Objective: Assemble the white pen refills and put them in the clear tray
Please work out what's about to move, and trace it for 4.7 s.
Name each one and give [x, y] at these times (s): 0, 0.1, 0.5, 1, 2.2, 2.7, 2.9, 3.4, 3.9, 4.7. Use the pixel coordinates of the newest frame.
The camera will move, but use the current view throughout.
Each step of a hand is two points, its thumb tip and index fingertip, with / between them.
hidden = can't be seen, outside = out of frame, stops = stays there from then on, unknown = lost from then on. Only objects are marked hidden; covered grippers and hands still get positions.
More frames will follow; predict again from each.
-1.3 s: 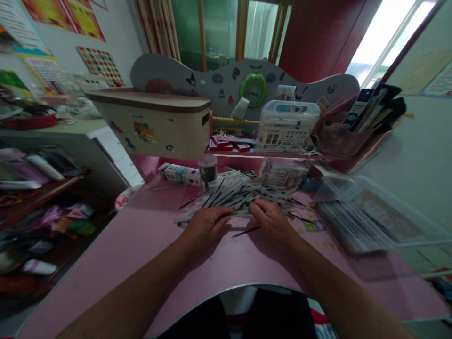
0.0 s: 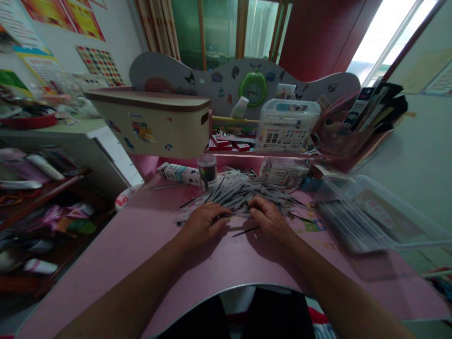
white pen: [237, 215] [237, 215] [236, 214] [206, 193] [215, 202] [218, 202] [218, 203] [221, 205] [225, 208] [367, 156]
left hand: [227, 221]/[235, 219] [227, 220]/[235, 219] [226, 221]/[234, 220] [220, 204]/[216, 184] [214, 193]/[209, 196] [219, 197]/[211, 199] [221, 198]/[216, 199] [225, 201]/[219, 201] [227, 204]/[222, 205] [225, 207]/[224, 200]

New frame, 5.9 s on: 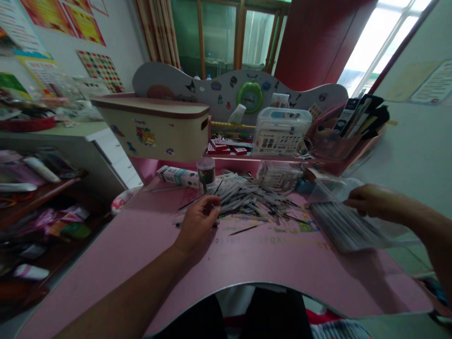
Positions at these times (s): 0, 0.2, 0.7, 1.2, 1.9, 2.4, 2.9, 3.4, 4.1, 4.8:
white pen: hidden hidden hidden hidden [229, 214] [223, 210] [223, 208] [223, 208] [226, 207] [204, 191]
thin black ink refill: [244, 230] [244, 230] [244, 230] [244, 230] [244, 230] [244, 230] [236, 226] [242, 241] [242, 241] [237, 238]
thin black ink refill: hidden hidden hidden hidden hidden [248, 216] [258, 206] [261, 204] [252, 208] hidden
left hand: [222, 208]/[222, 202] [221, 207]/[221, 202] [220, 207]/[220, 201] [221, 209]/[223, 205] [225, 227]/[232, 220] [222, 220]/[228, 208] [221, 217]/[227, 209] [220, 214]/[228, 208] [222, 220]/[228, 210] [212, 203]/[200, 179]

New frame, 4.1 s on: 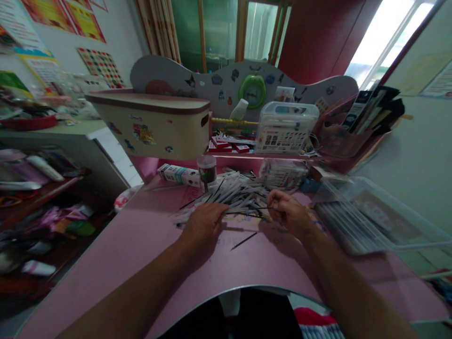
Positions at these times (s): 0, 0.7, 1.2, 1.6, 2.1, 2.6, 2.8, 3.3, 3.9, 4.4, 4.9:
white pen: [227, 207] [205, 190] [202, 190] [201, 188] [222, 210] [232, 216] stops
left hand: [224, 220]/[230, 210] [213, 203]/[200, 178] [209, 199]/[200, 180] [208, 199]/[198, 177] [225, 212]/[230, 203] [231, 219]/[241, 216] [233, 222]/[243, 219] [233, 223]/[244, 219] [231, 223]/[238, 225] stops
right hand: [273, 210]/[270, 205] [249, 232]/[246, 237] [228, 232]/[226, 233] [221, 239]/[219, 240] [234, 234]/[234, 238] [247, 216]/[241, 216] [246, 223]/[240, 219] [246, 219]/[241, 218] [245, 223]/[243, 219] [246, 222]/[244, 222] [246, 222]/[243, 224]

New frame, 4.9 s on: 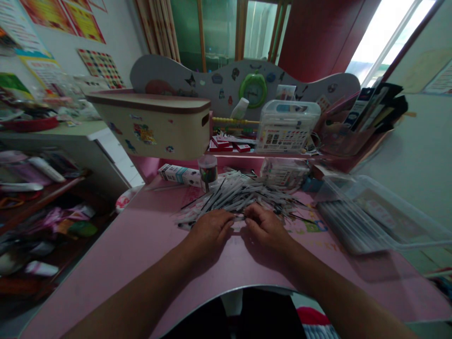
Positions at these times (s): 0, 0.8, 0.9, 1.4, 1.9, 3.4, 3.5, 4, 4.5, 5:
white pen: [237, 216] [224, 206] [222, 204] [213, 207] [212, 200] [225, 209] [225, 209] [226, 209] [227, 210] [230, 211]
left hand: [233, 224]/[239, 226] [225, 209]/[230, 210] [223, 205]/[227, 205] [216, 198]/[212, 199] [220, 199]/[218, 201] [227, 206]/[224, 206] [228, 207]/[224, 207] [229, 207]/[224, 207] [231, 209]/[227, 208] [237, 220]/[235, 217]
right hand: [248, 222]/[245, 223] [268, 201]/[263, 201] [267, 202]/[261, 203] [259, 204]/[253, 201] [263, 202]/[258, 197] [245, 221]/[248, 223] [245, 222]/[248, 224] [244, 222]/[247, 223] [241, 222]/[239, 223] [248, 222]/[249, 227]

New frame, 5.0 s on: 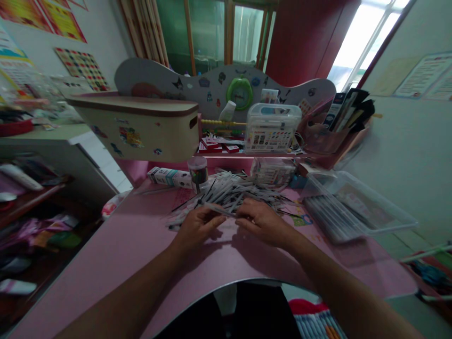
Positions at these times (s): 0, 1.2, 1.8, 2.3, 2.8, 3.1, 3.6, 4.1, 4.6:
white pen: hidden hidden hidden hidden hidden [204, 198] [210, 199] stops
thin black ink refill: hidden hidden hidden [234, 217] [235, 219] [235, 211] [250, 193] [252, 195] [250, 199]
left hand: [227, 218]/[225, 216] [204, 197]/[206, 197] [200, 196]/[202, 194] [211, 212]/[214, 213] [213, 214]/[213, 216] [202, 200]/[205, 193] [205, 204]/[213, 199] [205, 204]/[213, 199] [205, 207]/[215, 203]

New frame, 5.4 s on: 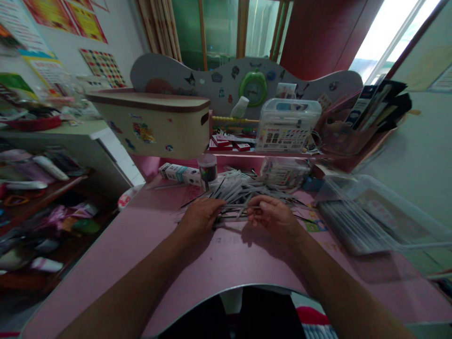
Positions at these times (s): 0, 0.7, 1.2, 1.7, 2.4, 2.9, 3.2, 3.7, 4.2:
white pen: [230, 205] [203, 181] [206, 181] [212, 193] [222, 202] [231, 206] [233, 207] [233, 208] [235, 211]
left hand: [220, 209]/[228, 208] [208, 192]/[212, 197] [210, 193]/[213, 196] [218, 200]/[221, 203] [224, 206]/[229, 208] [227, 216]/[232, 221] stops
right hand: [258, 205]/[251, 206] [221, 240]/[218, 245] [216, 246]/[210, 238] [226, 235]/[225, 238] [233, 230]/[233, 236] [255, 201]/[250, 199] [251, 206]/[247, 202] [250, 208]/[244, 206] [248, 213]/[250, 221]

